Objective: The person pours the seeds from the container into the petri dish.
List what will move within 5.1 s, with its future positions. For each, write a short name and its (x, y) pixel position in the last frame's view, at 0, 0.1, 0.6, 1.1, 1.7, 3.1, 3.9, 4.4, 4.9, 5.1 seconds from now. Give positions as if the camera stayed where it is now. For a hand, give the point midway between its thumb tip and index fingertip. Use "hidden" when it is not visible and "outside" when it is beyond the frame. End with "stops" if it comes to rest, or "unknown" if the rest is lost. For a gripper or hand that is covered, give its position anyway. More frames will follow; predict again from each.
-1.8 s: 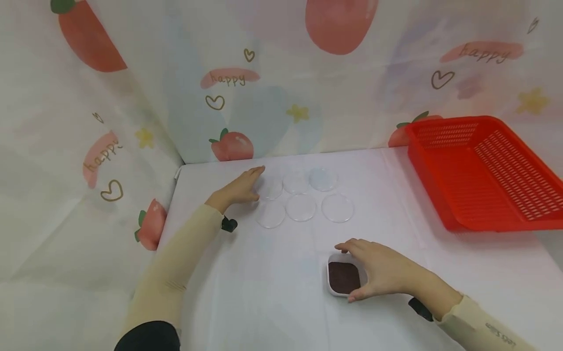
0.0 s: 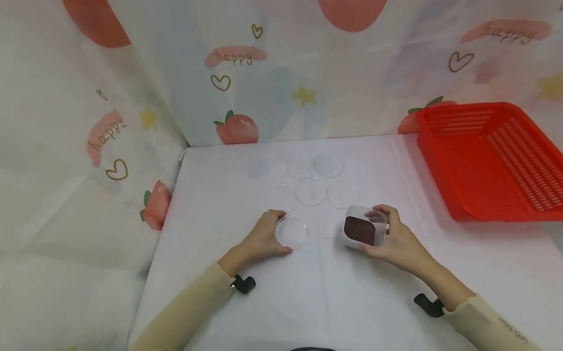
clear square seed container: (364, 228) (364, 225) (357, 218) (348, 212) (343, 213) (336, 217) (340, 214) (342, 212) (349, 206) (355, 206)
clear petri dish base: (291, 232) (303, 233) (322, 232) (320, 231) (320, 230) (319, 229) (320, 229) (321, 230) (319, 231) (317, 234)
left hand: (298, 232) (309, 233) (329, 231) (328, 230) (327, 230) (328, 229) (329, 230) (328, 230) (327, 232) (324, 233)
right hand: (375, 228) (376, 226) (373, 219) (364, 213) (359, 214) (348, 216) (349, 212) (352, 211) (363, 206) (370, 207)

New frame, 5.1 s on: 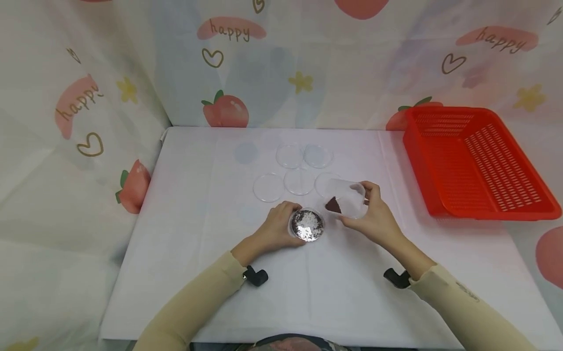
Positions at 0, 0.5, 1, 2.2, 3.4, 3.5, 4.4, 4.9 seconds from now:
clear square seed container: (345, 199) (374, 202) (384, 199) stops
clear petri dish base: (307, 225) (306, 225) (308, 225) (310, 226) (310, 227) (311, 227) (306, 227) (245, 198)
clear petri dish lid: (268, 187) (268, 187) (268, 187) (267, 185) (309, 224) (310, 225) (306, 225) (245, 196)
left hand: (313, 224) (311, 225) (312, 225) (285, 187) (317, 231) (318, 231) (317, 231) (259, 201)
right hand: (360, 201) (390, 205) (400, 198) (324, 228) (325, 228) (325, 228) (341, 214) (400, 197)

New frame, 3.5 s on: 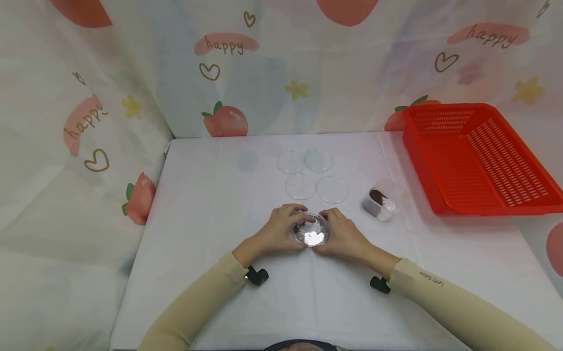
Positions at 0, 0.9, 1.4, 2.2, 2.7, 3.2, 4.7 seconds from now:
clear square seed container: (383, 200) (383, 200) (383, 200) (387, 199) (388, 199) (388, 199) (347, 204)
clear petri dish base: (311, 230) (307, 230) (246, 204) (227, 197) (216, 193) stops
clear petri dish lid: (311, 228) (307, 228) (246, 202) (227, 196) (216, 192) stops
clear petri dish base: (291, 162) (291, 162) (291, 162) (291, 162) (291, 162) (276, 161) (316, 222)
left hand: (319, 234) (318, 234) (260, 207) (268, 168) (301, 158) (286, 164) (323, 222)
right hand: (326, 230) (341, 216) (400, 197) (402, 199) (404, 200) (403, 201) (357, 204)

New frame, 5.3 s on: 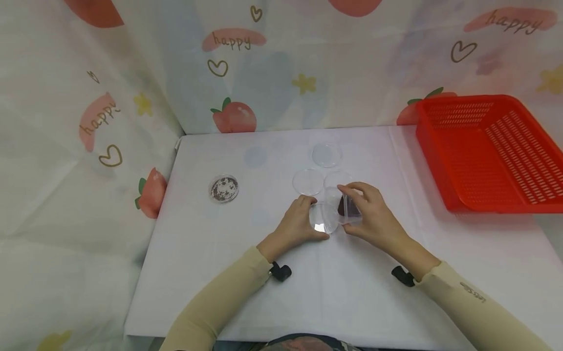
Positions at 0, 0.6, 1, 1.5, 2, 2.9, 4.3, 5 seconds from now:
clear square seed container: (342, 205) (339, 205) (340, 202) (340, 202) (342, 201) (384, 191) (390, 190) (390, 190)
clear petri dish lid: (308, 181) (308, 181) (308, 181) (308, 181) (308, 181) (308, 181) (306, 178) (321, 216)
left hand: (331, 218) (331, 218) (331, 218) (331, 218) (331, 218) (331, 219) (326, 180) (325, 227)
right hand: (352, 206) (346, 206) (346, 205) (346, 204) (347, 203) (400, 188) (339, 221) (339, 222)

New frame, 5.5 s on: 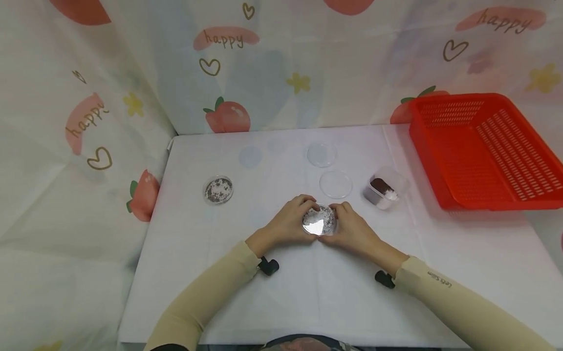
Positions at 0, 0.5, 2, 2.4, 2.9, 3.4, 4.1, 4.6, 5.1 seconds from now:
clear square seed container: (384, 188) (384, 188) (386, 188) (387, 188) (388, 190) (384, 189) (351, 204) (339, 213) (333, 215)
clear petri dish base: (320, 220) (320, 221) hidden (209, 222) stops
clear petri dish lid: (318, 218) (319, 219) hidden (209, 221) stops
clear petri dish base: (322, 154) (322, 154) (322, 154) (322, 154) (321, 158) (302, 206) (315, 228) (321, 226) (320, 225)
left hand: (328, 223) (328, 221) (262, 184) (325, 155) (331, 155) (312, 204) (324, 229) (331, 226) (330, 225)
right hand: (335, 222) (335, 222) (402, 189) (401, 191) (403, 192) (399, 190) (364, 205) (353, 215) (344, 215)

